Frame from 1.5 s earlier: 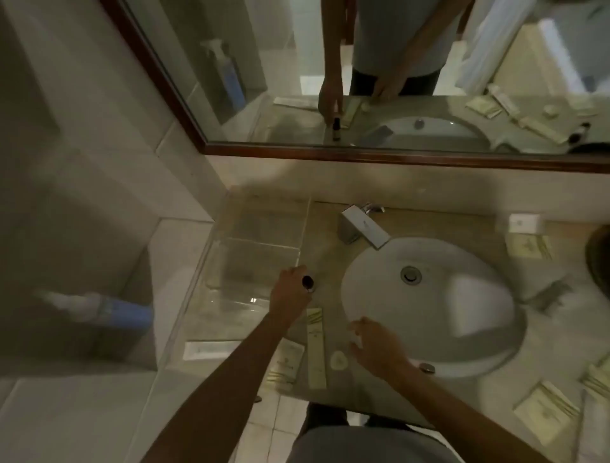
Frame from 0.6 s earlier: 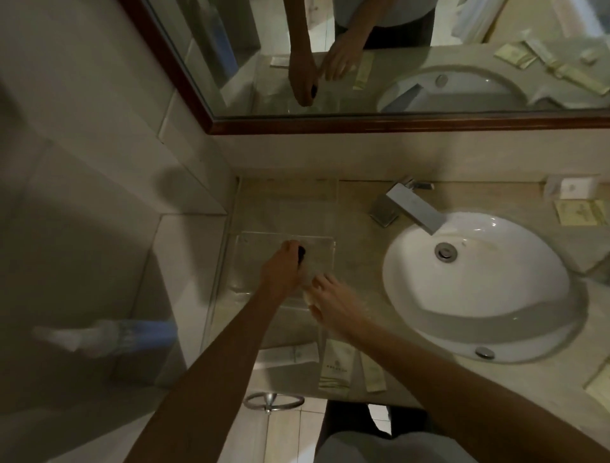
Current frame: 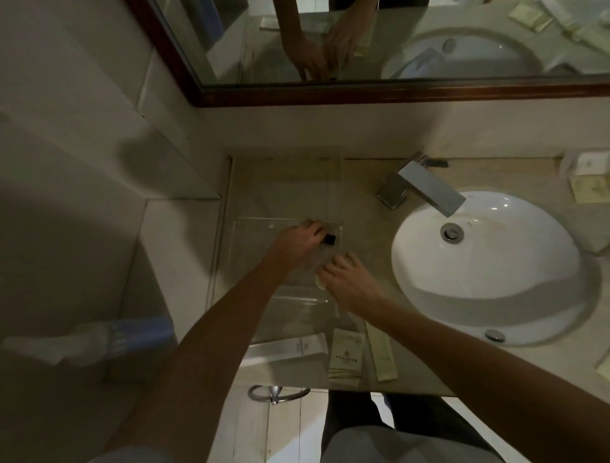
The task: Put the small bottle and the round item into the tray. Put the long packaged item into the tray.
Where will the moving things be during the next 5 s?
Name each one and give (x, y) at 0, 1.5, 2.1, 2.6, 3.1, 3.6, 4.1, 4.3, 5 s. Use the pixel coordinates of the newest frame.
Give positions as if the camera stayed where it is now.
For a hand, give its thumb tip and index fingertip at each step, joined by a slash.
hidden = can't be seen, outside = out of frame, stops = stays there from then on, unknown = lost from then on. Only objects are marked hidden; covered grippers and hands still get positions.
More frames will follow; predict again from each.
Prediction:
small round cream soap: (320, 282) (325, 262) (324, 256) stops
long narrow yellow packet: (380, 347) (380, 347) (386, 335) (377, 294) (272, 275) stops
left hand: (308, 246)/(317, 234) (323, 264)/(320, 265) (397, 329)/(369, 304) (366, 301)/(365, 289) (265, 278)/(269, 265) (289, 277)/(289, 271) (441, 296)/(448, 268) (549, 329)/(556, 300) outside
right hand: (333, 300)/(317, 268) (406, 316)/(396, 306) (418, 311)/(408, 291) (448, 318)/(435, 300) (412, 324)/(401, 309) (408, 324)/(398, 309) (482, 318)/(480, 295) (579, 336)/(580, 311) outside

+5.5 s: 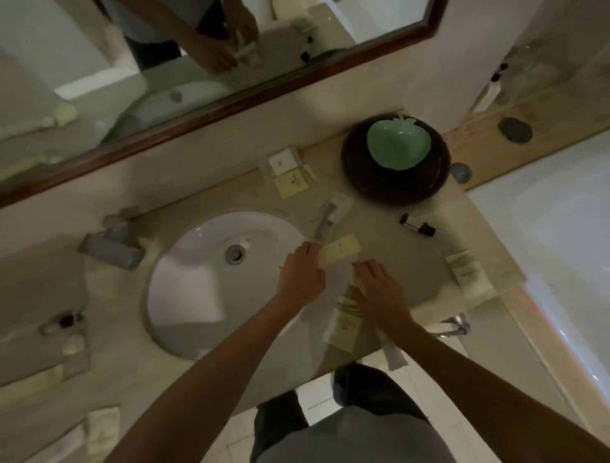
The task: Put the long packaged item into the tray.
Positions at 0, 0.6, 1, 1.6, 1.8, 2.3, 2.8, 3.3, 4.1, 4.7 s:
small round cream soap: (73, 345) (73, 345) (73, 345) (73, 345) (71, 346) (69, 345) (64, 347) (54, 353) (54, 353) hidden
long narrow yellow packet: (326, 255) (48, 369) (47, 357) (65, 352) stops
small round cream soap: hidden (76, 377) (49, 369) (66, 369) stops
rectangular yellow striped sachet: (103, 432) (103, 432) (103, 432) (103, 432) (103, 432) (103, 432) (103, 432) (117, 419) outside outside
left hand: (315, 268)/(317, 252) (17, 397)/(25, 368) (11, 388)/(20, 358) (18, 384)/(25, 356) (41, 374)/(42, 361) (61, 369)/(72, 361) (64, 376)/(61, 367) (121, 426)/(118, 401) outside outside
right hand: (351, 288)/(355, 269) (90, 388)/(86, 367) (53, 379)/(46, 359) (71, 359)/(67, 342) (67, 351)/(70, 340) (67, 349)/(73, 337) (63, 352)/(71, 332) (69, 376)/(67, 362) (68, 373)/(60, 359) (30, 367)/(32, 354)

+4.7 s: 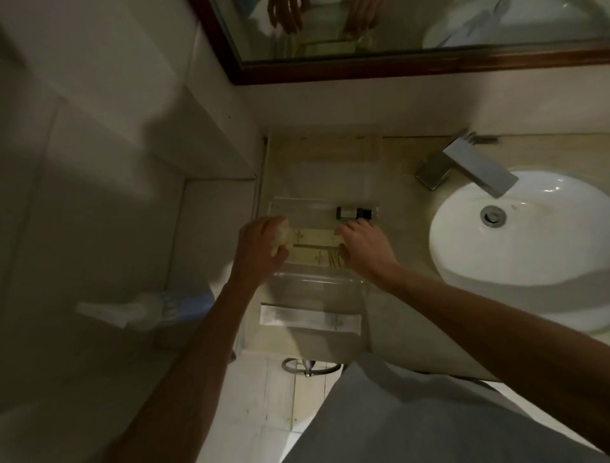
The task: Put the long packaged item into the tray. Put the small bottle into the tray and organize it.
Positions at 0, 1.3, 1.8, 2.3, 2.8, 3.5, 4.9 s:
long narrow yellow packet: (307, 256) (313, 252) (324, 244) (326, 244) (308, 252) (308, 256) (319, 258)
rectangular yellow striped sachet: (280, 235) (259, 233) (271, 237) (276, 227) (274, 228) (283, 230) (298, 250)
left hand: (284, 249)/(283, 218) (266, 244)/(259, 214) (275, 250)/(269, 221) (280, 241)/(276, 212) (277, 239)/(271, 210) (284, 244)/(282, 214) (515, 278)/(515, 235)
right hand: (340, 245)/(338, 233) (322, 243)/(314, 238) (336, 241)/(333, 239) (341, 247)/(329, 229) (318, 251)/(305, 238) (326, 239)/(322, 227) (559, 255)/(558, 244)

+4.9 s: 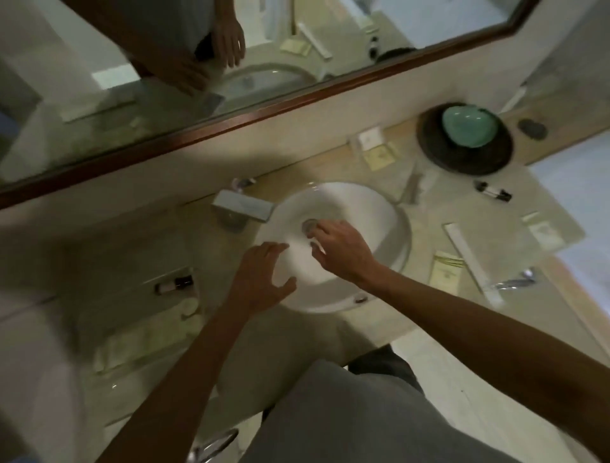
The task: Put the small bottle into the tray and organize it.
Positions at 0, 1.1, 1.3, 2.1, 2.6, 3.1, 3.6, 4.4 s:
small dark bottle with black cap: (493, 191) (493, 191) (463, 202) (316, 255) (181, 297) (170, 297) (172, 297) (163, 298)
razor in translucent wrapper: (416, 186) (440, 174) (436, 176) (286, 273) (111, 312) (117, 312) (105, 317) (91, 321)
left hand: (295, 279)/(285, 246) (417, 213)/(428, 187) (422, 202)/(423, 177) (287, 286)/(287, 269) (106, 319)/(110, 315) (107, 332)/(108, 312) (70, 331)/(70, 327) (74, 334)/(68, 316)
right hand: (317, 247)/(314, 240) (460, 193)/(456, 174) (480, 195)/(480, 178) (317, 264)/(314, 250) (185, 304)/(178, 296) (176, 301)/(168, 291) (178, 301)/(177, 292) (159, 300)/(159, 289)

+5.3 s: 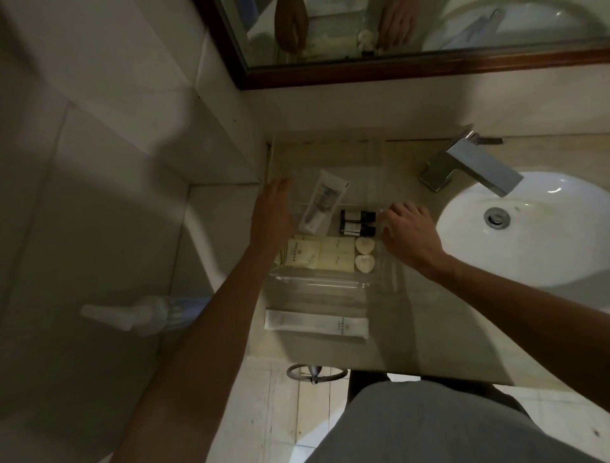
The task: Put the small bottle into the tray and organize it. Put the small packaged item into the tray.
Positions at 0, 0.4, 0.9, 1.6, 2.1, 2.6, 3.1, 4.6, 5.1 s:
razor in translucent wrapper: (323, 202) (322, 199) (309, 212) (307, 209) (305, 206) (315, 234) (318, 232) (309, 224) (309, 224)
left hand: (288, 217)/(291, 180) (302, 214)/(324, 202) (306, 228)/(298, 206) (323, 205)/(309, 204) (316, 201)/(306, 205) (314, 255)/(302, 211) (307, 246)/(305, 233) outside outside
right hand: (383, 230)/(383, 218) (385, 238)/(384, 224) (384, 246)/(382, 231) (392, 249)/(387, 236) (392, 249)/(388, 234) (405, 249)/(402, 233) (408, 254)/(405, 238) outside outside

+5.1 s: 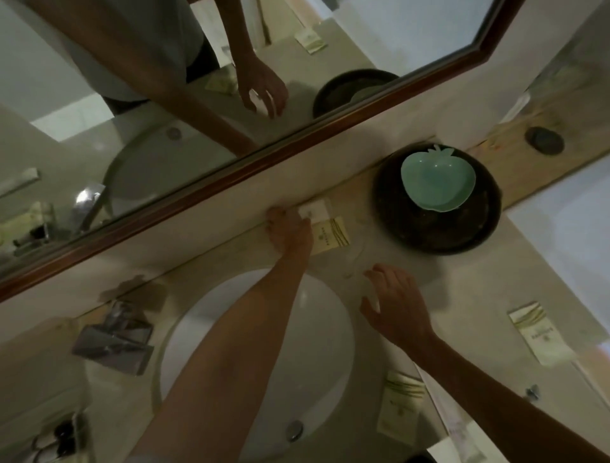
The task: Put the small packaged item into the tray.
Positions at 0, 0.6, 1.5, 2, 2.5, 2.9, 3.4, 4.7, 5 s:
small white item in clear wrapper: (314, 211) (293, 233) (300, 252) (186, 357) outside outside outside outside outside
small square yellow striped sachet: (329, 235) (329, 235) (325, 257) (296, 300) outside outside outside outside outside
left hand: (307, 218)/(288, 212) (286, 244)/(287, 246) (284, 273)/(301, 235) (256, 300)/(266, 273) outside outside outside outside outside
right hand: (364, 302)/(369, 277) (366, 298)/(370, 274) (345, 267)/(322, 230) (309, 313)/(301, 274) outside outside outside outside outside

